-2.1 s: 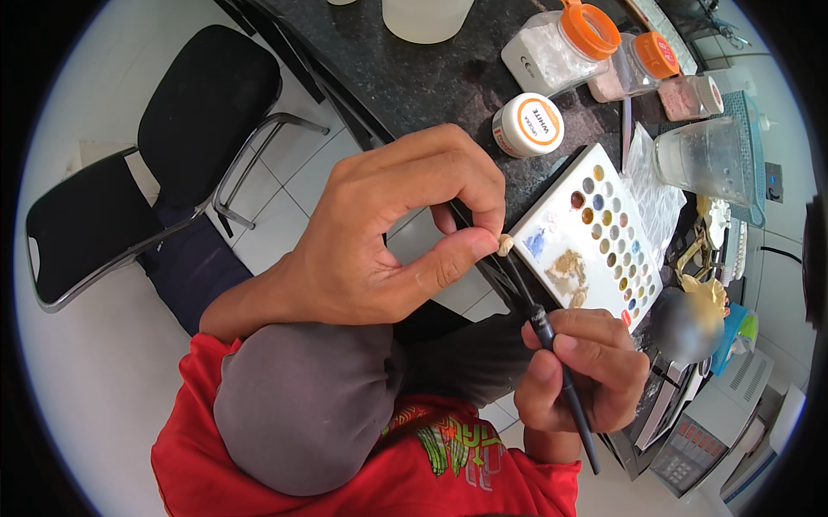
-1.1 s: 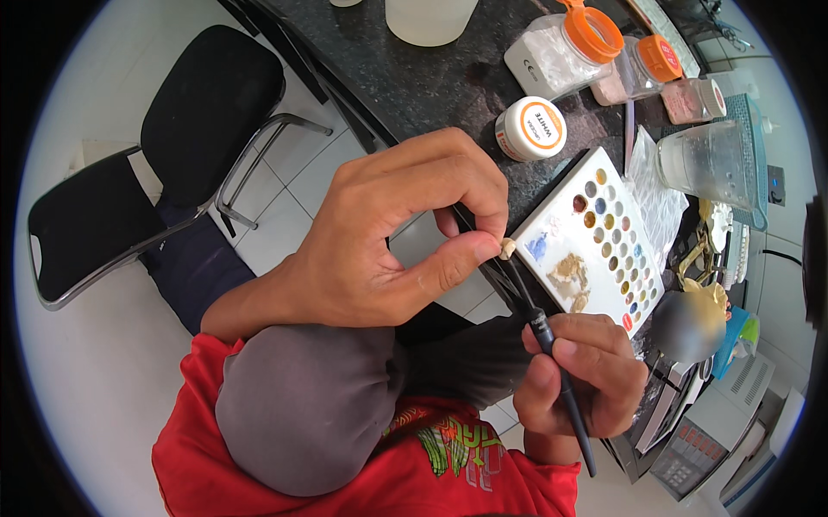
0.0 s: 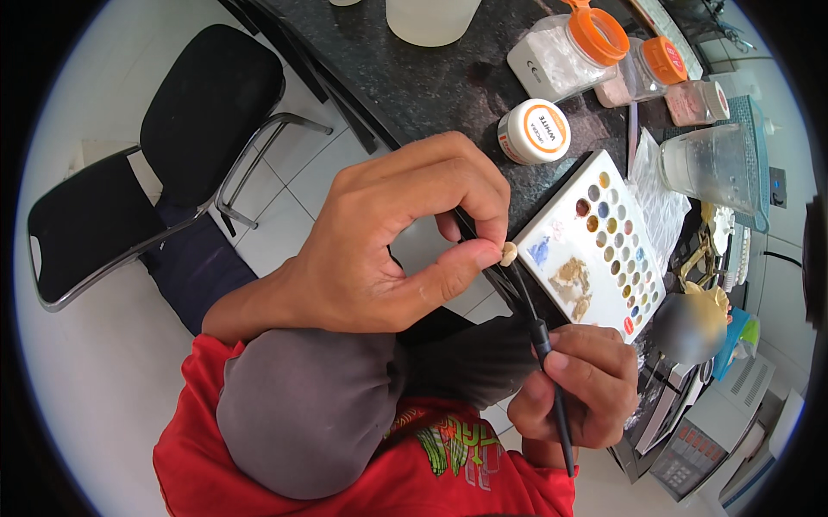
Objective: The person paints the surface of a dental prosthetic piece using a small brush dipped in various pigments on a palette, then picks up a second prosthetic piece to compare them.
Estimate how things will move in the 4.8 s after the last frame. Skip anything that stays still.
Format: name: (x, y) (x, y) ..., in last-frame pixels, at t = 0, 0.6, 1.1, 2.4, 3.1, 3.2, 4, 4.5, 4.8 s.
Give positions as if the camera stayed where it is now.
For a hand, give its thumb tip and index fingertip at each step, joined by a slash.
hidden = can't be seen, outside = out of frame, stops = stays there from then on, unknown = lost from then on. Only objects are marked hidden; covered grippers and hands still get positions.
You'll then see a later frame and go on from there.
small ivory dental crown: (508, 253) (509, 252) (508, 253) hidden (508, 253) (508, 253) (510, 251) (470, 278) (441, 295)
thin black paintbrush: (547, 362) (545, 359) (549, 359) (556, 357) (554, 358) (556, 357) (565, 368) (570, 377) (691, 369)
right hand: (522, 353)/(556, 352) (524, 356)/(556, 349) (529, 351)/(562, 347) (530, 358)/(566, 352) (532, 353)/(565, 348) (530, 353)/(563, 349) (542, 369)/(574, 362) (530, 395)/(581, 392) (673, 363)/(692, 353)

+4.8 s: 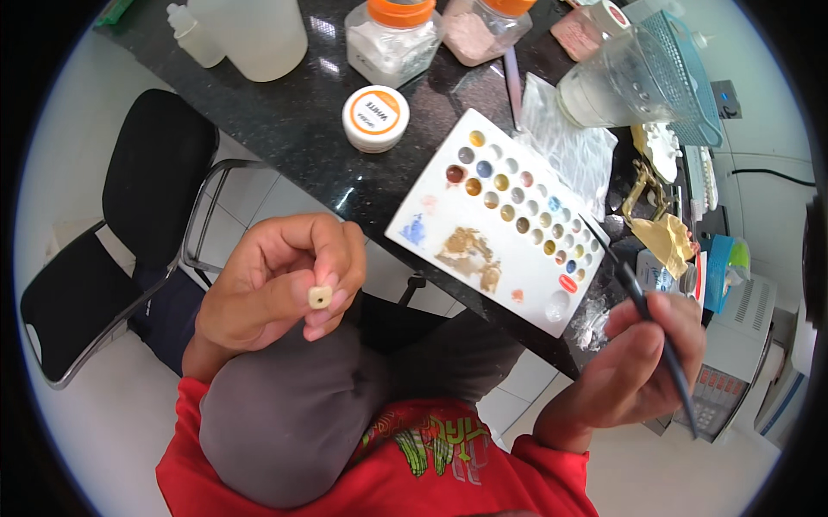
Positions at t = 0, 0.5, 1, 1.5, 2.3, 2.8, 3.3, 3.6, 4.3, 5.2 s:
small ivory dental crown: (320, 297) (317, 288) (325, 274) (348, 267) (356, 267) (325, 272) (327, 274) (345, 272) stops
thin black paintbrush: (648, 321) (635, 281) (628, 270) (468, 352) (447, 369) (645, 277) (634, 272) (639, 267) (447, 362) (438, 365)
left hand: (314, 281)/(321, 288) (312, 276)/(316, 280) (315, 263)/(329, 265) (339, 257)/(338, 266) (346, 262)/(341, 262) (321, 264)/(326, 265) (319, 263)/(327, 267) (342, 270)/(334, 264) (344, 269)/(340, 267) (343, 271)/(339, 269)
right hand: (623, 318)/(645, 301) (599, 255)/(612, 240) (597, 249)/(611, 234) (454, 378)/(483, 362) (443, 405)/(474, 350) (613, 257)/(628, 238) (594, 245)/(610, 227) (606, 247)/(620, 228) (427, 364)/(454, 355) (417, 385)/(454, 354)

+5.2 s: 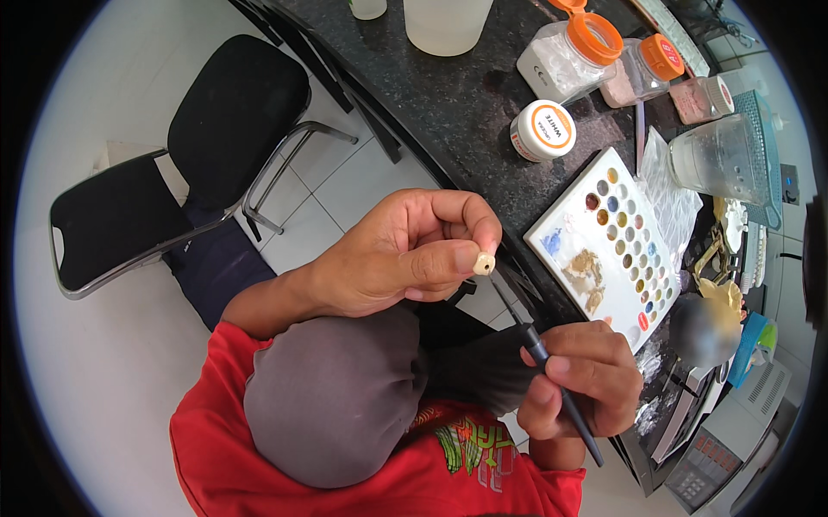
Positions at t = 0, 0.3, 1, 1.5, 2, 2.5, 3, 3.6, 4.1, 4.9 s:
small ivory dental crown: (484, 264) (484, 265) (484, 266) (485, 265) (485, 263) (484, 265) (480, 264) (450, 262) (422, 232) (432, 229)
thin black paintbrush: (547, 367) (549, 368) (546, 361) (545, 360) (545, 358) (543, 363) (550, 362) (733, 357) (714, 378) (698, 353)
left hand: (482, 261)/(468, 257) (483, 262)/(469, 258) (484, 262)/(470, 258) (485, 261)/(472, 259) (484, 259)/(471, 257) (482, 261)/(468, 257) (479, 264)/(465, 254) (456, 252)/(448, 244) (441, 222)/(416, 215) (442, 220)/(426, 214)
right hand: (524, 383)/(563, 359) (525, 385)/(563, 360) (531, 378)/(566, 352) (511, 362)/(557, 354) (512, 363)/(557, 353) (517, 374)/(555, 357) (532, 380)/(567, 352) (721, 329)/(733, 319) (704, 357)/(713, 348) (675, 320)/(687, 315)

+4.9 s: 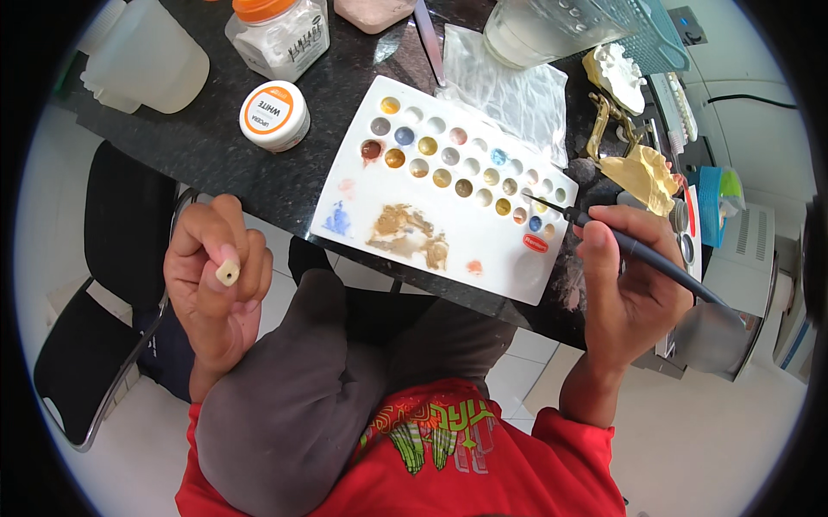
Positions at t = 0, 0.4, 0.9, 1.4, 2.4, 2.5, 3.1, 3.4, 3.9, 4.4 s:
small ivory dental crown: (228, 273) (247, 270) (257, 271) (266, 269) (249, 256) stops
thin black paintbrush: (638, 251) (645, 250) (602, 216) (609, 215) (375, 348) (375, 348) (370, 350) (364, 354) (360, 350) (381, 338)
left hand: (221, 265)/(226, 259) (239, 263)/(242, 251) (247, 263)/(251, 250) (255, 265)/(256, 251) (228, 262)/(244, 251) (228, 263)/(244, 251) (236, 260)/(244, 249) unknown
right hand: (588, 223)/(602, 212) (597, 222)/(617, 204) (551, 191)/(567, 171) (558, 190)/(573, 170) (347, 335)/(350, 331) (346, 335)/(347, 332) (345, 338)/(343, 334) (348, 350)/(346, 334) (342, 352)/(346, 320) (355, 346)/(357, 347)

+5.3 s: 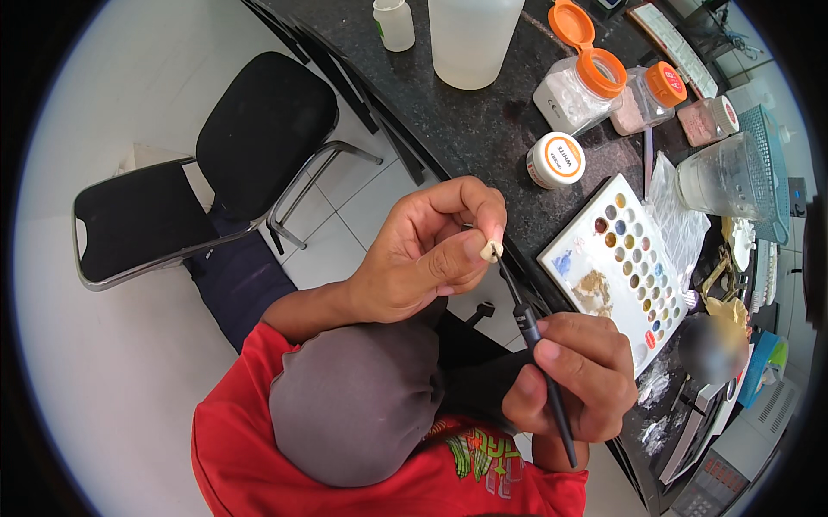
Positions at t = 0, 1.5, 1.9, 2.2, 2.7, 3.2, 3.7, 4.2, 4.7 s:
small ivory dental crown: hidden (489, 249) (489, 250) (489, 251) (488, 252) (482, 250) (475, 257) (478, 261) (501, 264)
thin black paintbrush: (540, 357) (541, 359) (540, 358) (537, 359) (534, 360) (533, 361) (708, 369) (707, 343) (714, 346)
right hand: (515, 346)/(548, 335) (524, 350)/(553, 342) (520, 347)/(552, 338) (516, 350)/(546, 344) (515, 354)/(542, 346) (513, 356)/(541, 347) (684, 382)/(721, 355) (681, 315)/(696, 304) (693, 319)/(711, 308)

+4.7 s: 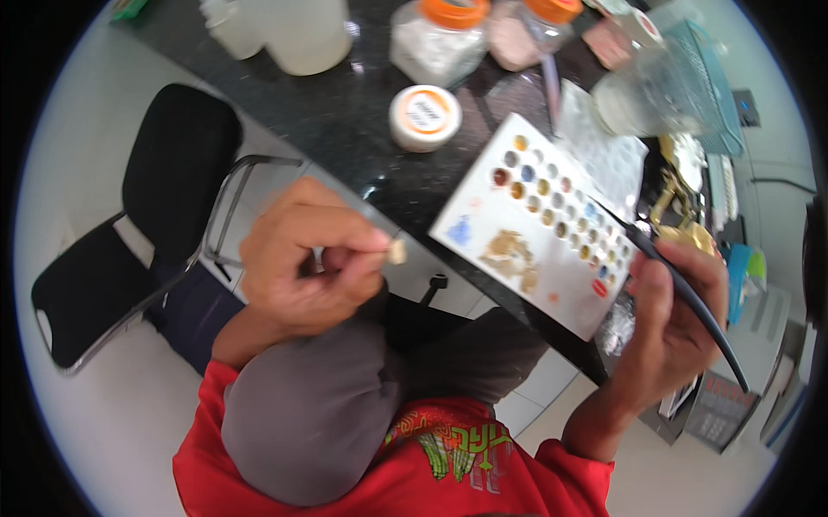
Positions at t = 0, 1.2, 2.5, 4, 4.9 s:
small ivory dental crown: (396, 251) (359, 249) (383, 121) (391, 172) (356, 215)
thin black paintbrush: (681, 286) (526, 350) (443, 299) (479, 324) (658, 329)
left hand: (385, 245)/(370, 234) (348, 238)/(351, 238) (356, 127)/(374, 159) (388, 176)/(392, 184) (356, 209)/(358, 202)
right hand: (648, 260)/(667, 244) (501, 367)/(534, 348) (405, 301)/(458, 281) (440, 334)/(496, 328) (637, 328)/(674, 307)

